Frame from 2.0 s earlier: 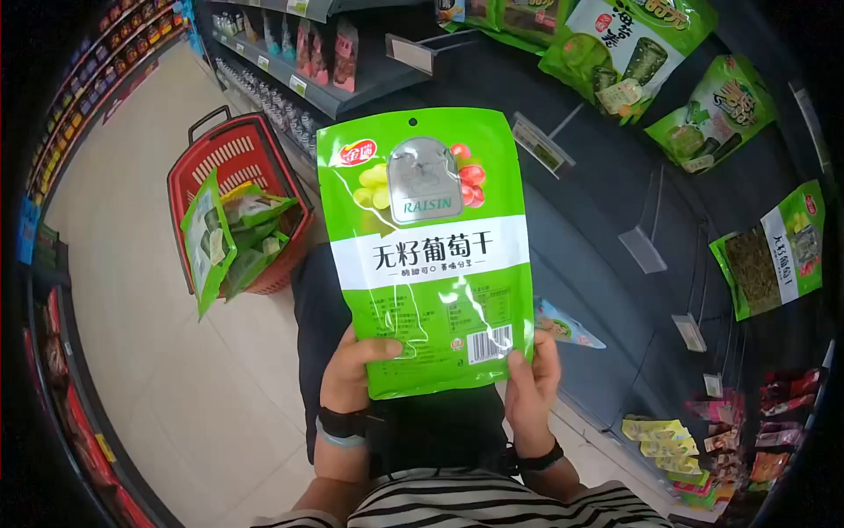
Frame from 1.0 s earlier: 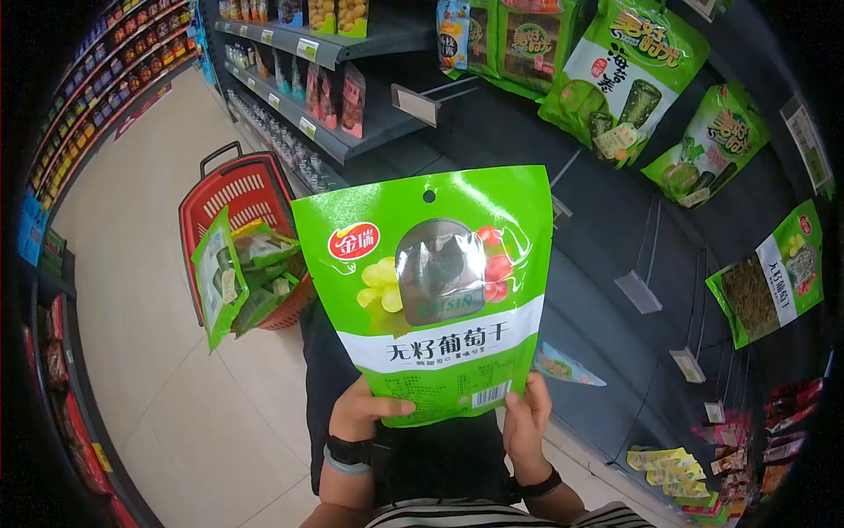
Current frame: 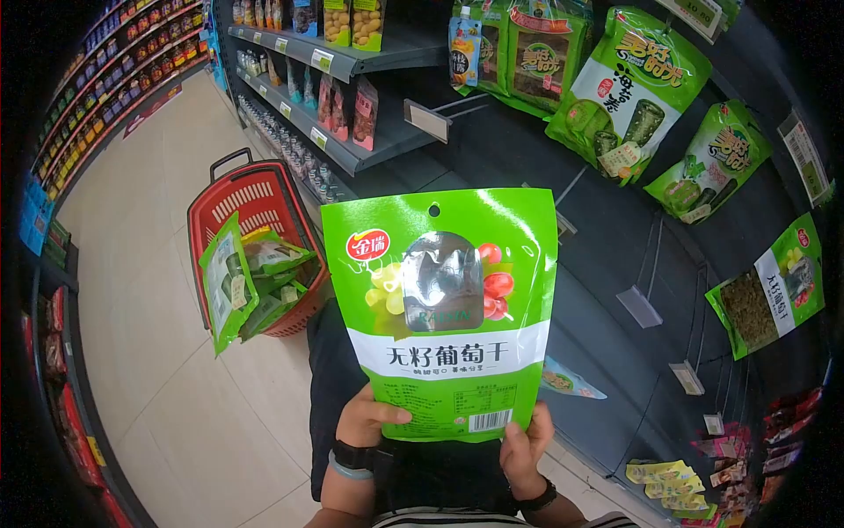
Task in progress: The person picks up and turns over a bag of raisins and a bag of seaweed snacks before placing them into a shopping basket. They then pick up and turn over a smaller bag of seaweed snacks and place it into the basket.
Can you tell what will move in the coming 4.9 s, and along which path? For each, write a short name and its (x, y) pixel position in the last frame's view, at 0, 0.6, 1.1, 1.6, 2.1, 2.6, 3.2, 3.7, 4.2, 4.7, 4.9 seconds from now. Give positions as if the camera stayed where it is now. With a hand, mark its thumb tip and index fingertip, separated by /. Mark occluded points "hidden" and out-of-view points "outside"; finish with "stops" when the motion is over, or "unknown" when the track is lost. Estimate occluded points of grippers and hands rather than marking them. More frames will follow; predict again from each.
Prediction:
green bag of raisins: (443, 319) (447, 321) (447, 321) (448, 320) (447, 320) (446, 321) (452, 316) (475, 304) (568, 339) (676, 346) (751, 361)
left hand: (403, 416)/(415, 372) (400, 417)/(416, 370) (401, 417)/(416, 371) (402, 417)/(416, 369) (399, 417)/(415, 368) (398, 416)/(414, 368) (401, 407)/(414, 364) (462, 366)/(466, 337) (538, 389)/(542, 367) (624, 397)/(627, 366) (700, 385)/(696, 368)
right hand: (510, 425)/(512, 407) (512, 425)/(508, 415) (509, 430)/(508, 402) (511, 430)/(510, 398) (511, 429)/(503, 406) (510, 431)/(502, 405) (514, 426)/(511, 406) (518, 403)/(508, 388) (555, 405)/(540, 415) (718, 408)/(716, 376) (781, 379)/(794, 360)

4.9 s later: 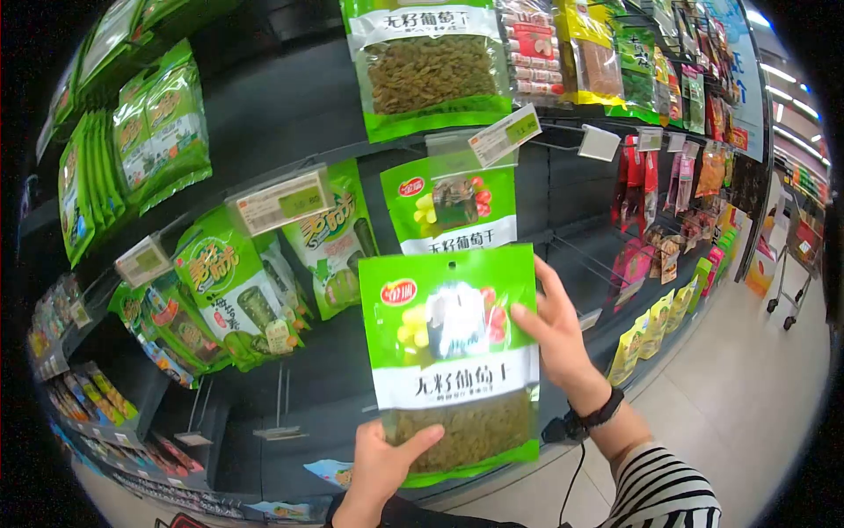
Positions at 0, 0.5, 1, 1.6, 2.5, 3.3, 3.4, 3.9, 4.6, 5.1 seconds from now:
green bag of raisins: (452, 363) (468, 269) (472, 262) (467, 252) (464, 266) stops
green seaweed roll bag: (232, 290) (232, 290) (232, 290) (232, 290) (232, 290) (228, 344) (219, 353) (184, 458) (167, 510) (170, 494)
left hand: (438, 430)/(430, 418) (461, 329)/(456, 320) (465, 320)/(461, 313) (459, 297)/(457, 296) (303, 358)/(278, 343) (211, 394)/(206, 385) (211, 420)/(200, 404) (230, 513)/(190, 483) outside/(172, 527) outside/(177, 515)
right hand: (515, 308)/(522, 258) (525, 200)/(512, 185) (524, 191)/(512, 178) (505, 188)/(497, 177) (320, 357)/(308, 318) (236, 388)/(236, 375) (236, 407)/(234, 394) (223, 512)/(200, 473) (205, 507)/(207, 508) (219, 496)/(220, 498)

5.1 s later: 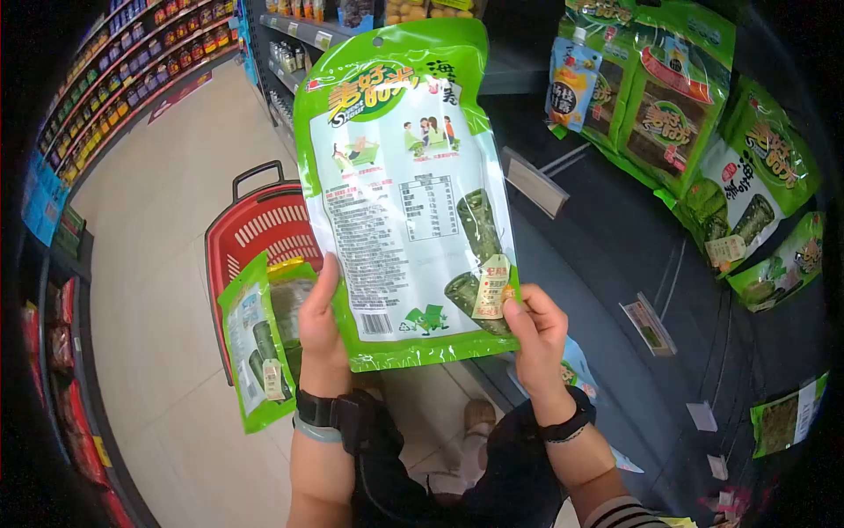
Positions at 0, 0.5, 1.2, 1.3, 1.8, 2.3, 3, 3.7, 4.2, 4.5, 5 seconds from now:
green seaweed roll bag: (406, 205) (451, 215) (433, 223) (416, 234) (318, 272) (315, 250) (305, 270) (287, 303) (335, 310) stops
red shopping basket: (268, 275) (268, 275) (268, 275) (268, 275) (268, 275) (283, 288) (249, 308) (265, 322) (276, 361) stops
left hand: (323, 257)/(364, 232) (342, 274)/(390, 245) (358, 280)/(385, 253) (346, 273)/(371, 257) (267, 307)/(290, 286) (347, 367)/(350, 337) (263, 382)/(255, 360) (275, 420)/(266, 391) (330, 407)/(317, 366) (650, 385)/(649, 311) (739, 268)/(715, 240)
right hand: (509, 303)/(499, 301) (544, 295)/(527, 287) (534, 284)/(509, 285) (509, 279)/(488, 276) (391, 295)/(386, 267) (374, 293)/(372, 271) (370, 309)/(369, 283) (343, 332)/(334, 317) (399, 327)/(394, 304) (714, 321)/(734, 300) (738, 224)/(744, 227)

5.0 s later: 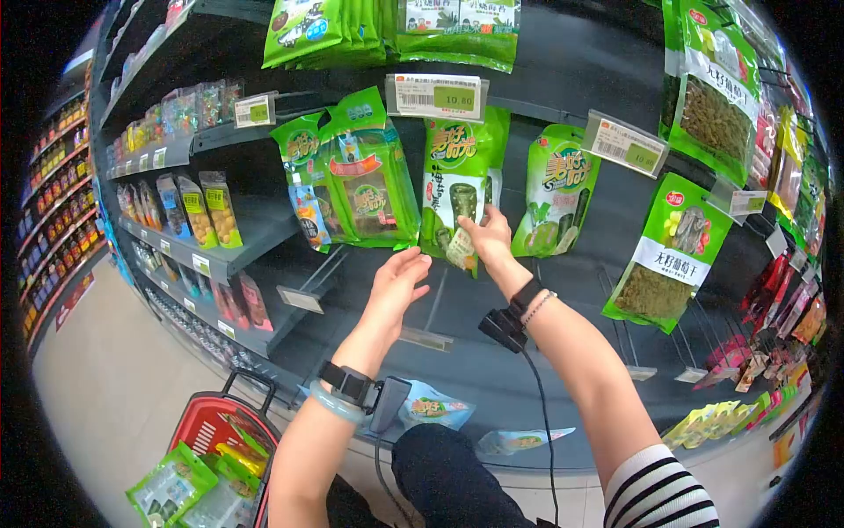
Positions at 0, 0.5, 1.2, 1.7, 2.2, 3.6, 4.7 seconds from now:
green seaweed roll bag: (462, 189) (455, 241) (257, 326) (218, 341) (229, 347) (204, 386) (238, 425)
left hand: (427, 258)/(420, 251) (417, 285)/(393, 258) (278, 386)/(280, 353) (217, 374)/(258, 349) (230, 379)/(276, 355) (206, 405)/(233, 375) (221, 417)/(214, 412)
right hand: (459, 219)/(478, 213) (495, 279)/(481, 276) (297, 419)/(284, 363) (270, 452)/(254, 432) (290, 420)/(280, 412) (264, 439)/(250, 417) (276, 449)/(264, 423)

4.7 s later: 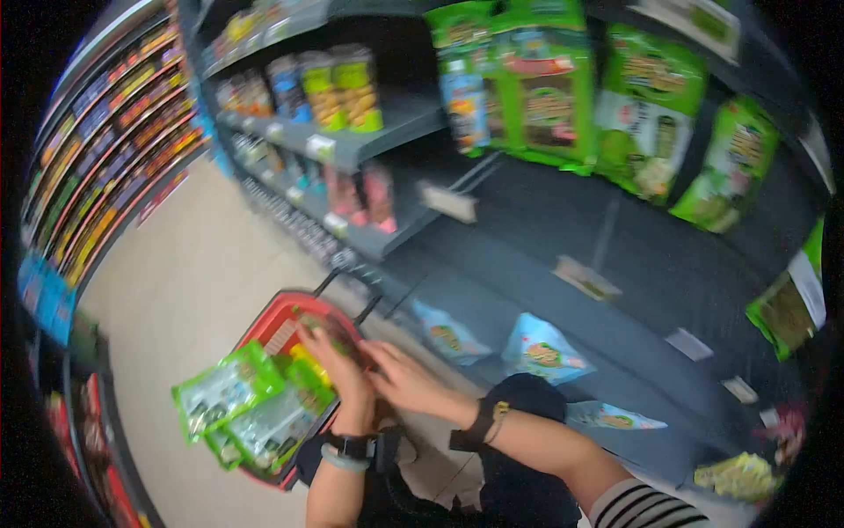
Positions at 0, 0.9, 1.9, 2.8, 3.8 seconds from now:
green seaweed roll bag: (332, 341) (320, 357) stops
green seaweed roll bag: (646, 116) (647, 112) (646, 236) (325, 292) (313, 314)
left hand: (313, 330)/(304, 319) (655, 238)/(643, 205) (608, 323)/(583, 239) (254, 311)/(290, 272) (248, 327)/(275, 302)
right hand: (372, 374)/(365, 342) (664, 161)/(681, 155) (681, 307)/(669, 275) (396, 327)/(390, 331) (388, 331)/(386, 314)

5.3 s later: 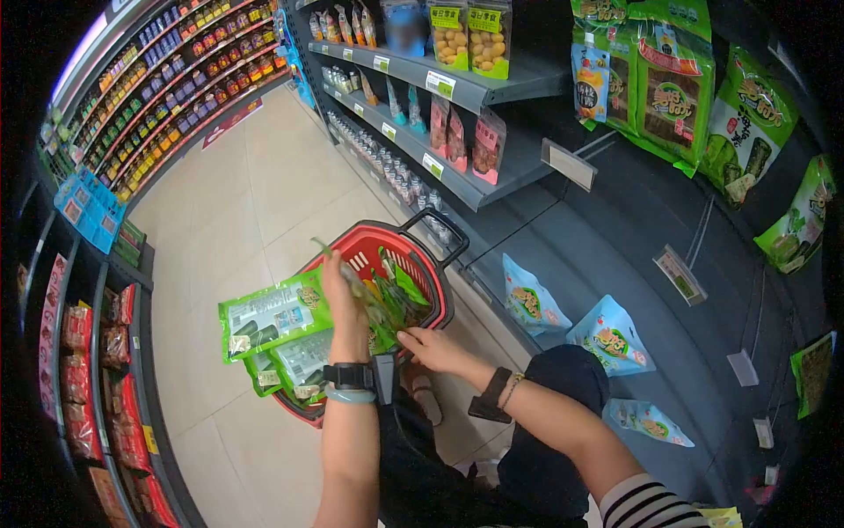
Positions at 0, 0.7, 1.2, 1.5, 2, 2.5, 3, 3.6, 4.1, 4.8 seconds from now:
green seaweed roll bag: (748, 132) (748, 132) (748, 132) (742, 129) (755, 156) (771, 217) (614, 207) (436, 194) (442, 200) (365, 302)
left hand: (329, 252)/(341, 250) (453, 259)/(436, 245) (695, 284)/(704, 246) (713, 288)/(710, 255) (721, 279)/(721, 244) (672, 360)/(678, 352) (573, 331)/(546, 233) (381, 232)/(407, 210) (386, 234)/(411, 215) (356, 288)/(335, 272)
right hand: (395, 339)/(402, 331) (471, 296)/(469, 284) (765, 220)/(770, 212) (760, 169)/(776, 175) (781, 179)/(778, 164) (819, 266)/(817, 232) (616, 293)/(613, 261) (514, 263)/(508, 265) (522, 267)/(517, 283) (414, 337)/(407, 312)

